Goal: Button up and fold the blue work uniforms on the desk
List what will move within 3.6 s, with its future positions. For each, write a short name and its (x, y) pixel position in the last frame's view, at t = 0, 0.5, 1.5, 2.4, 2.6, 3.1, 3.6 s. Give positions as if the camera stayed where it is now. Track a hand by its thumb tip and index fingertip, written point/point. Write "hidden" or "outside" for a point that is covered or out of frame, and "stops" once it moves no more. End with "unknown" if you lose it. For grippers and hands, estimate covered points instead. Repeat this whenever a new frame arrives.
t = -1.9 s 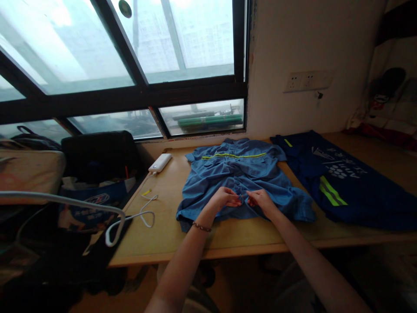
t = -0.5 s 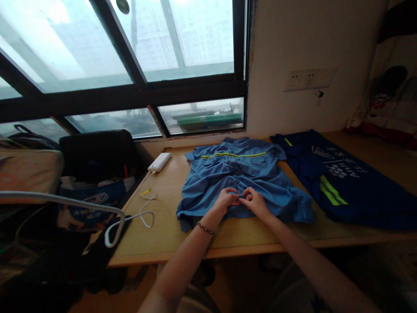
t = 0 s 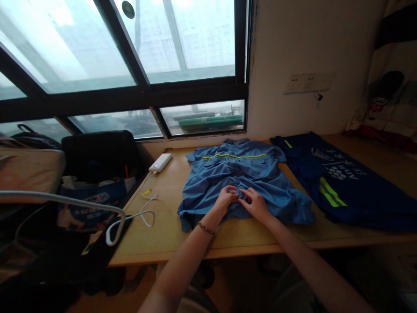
light blue work shirt with yellow stripe: (238, 180) (238, 183) (233, 189) (240, 216) (241, 219) (241, 214) (241, 215)
left hand: (240, 196)/(236, 189) (244, 199)/(240, 191) (167, 244)/(176, 233) unknown
right hand: (241, 200)/(239, 191) (247, 204)/(239, 193) (318, 211)/(312, 205) (304, 230)/(297, 222) (244, 179)/(237, 178) (240, 179)/(232, 176) (239, 179)/(232, 176)

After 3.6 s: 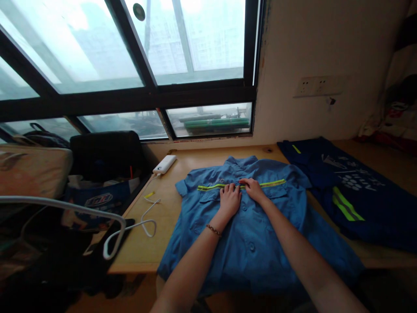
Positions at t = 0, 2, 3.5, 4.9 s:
left hand: (241, 193)/(240, 187) (186, 179)/(173, 172) (214, 188)/(208, 180) (212, 179)/(211, 172)
right hand: (246, 185)/(238, 182) (299, 170)/(301, 168) (269, 180)/(277, 172) (263, 186)/(266, 179)

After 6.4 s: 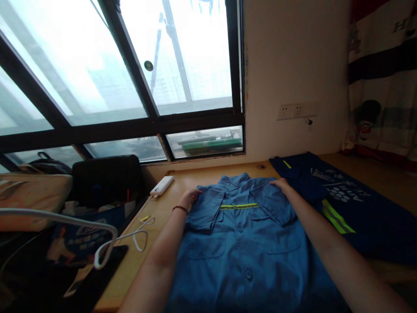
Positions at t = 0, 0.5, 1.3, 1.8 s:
light blue work shirt with yellow stripe: (244, 246) (244, 231) (239, 239) (244, 243)
left hand: (199, 188)/(200, 191) (201, 171)/(199, 170) (182, 251)/(183, 245) (178, 241)/(181, 241)

